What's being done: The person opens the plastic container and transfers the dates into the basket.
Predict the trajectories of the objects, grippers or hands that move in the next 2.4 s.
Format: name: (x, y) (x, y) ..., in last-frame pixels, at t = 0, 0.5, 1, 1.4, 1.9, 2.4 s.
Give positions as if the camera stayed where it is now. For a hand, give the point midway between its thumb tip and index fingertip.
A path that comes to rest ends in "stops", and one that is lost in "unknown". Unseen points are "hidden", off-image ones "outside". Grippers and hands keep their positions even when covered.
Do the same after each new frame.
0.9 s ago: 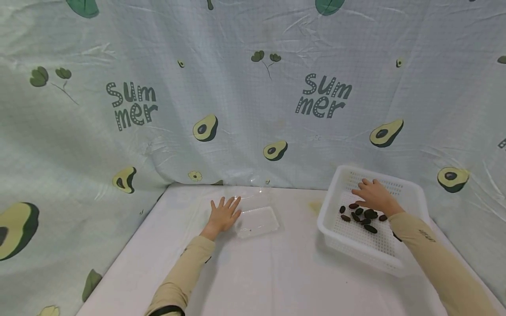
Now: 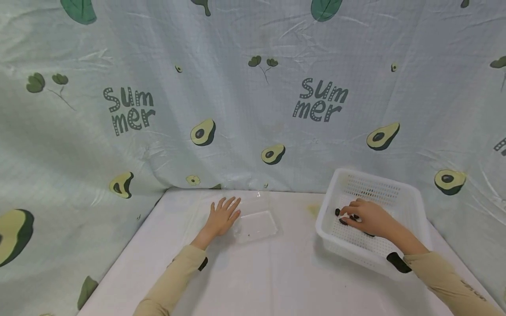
left hand: (237, 206) (244, 220) (253, 233) (258, 241) (259, 246) (259, 250)
right hand: (339, 220) (329, 233) (300, 234) (282, 237) (278, 246) (272, 250)

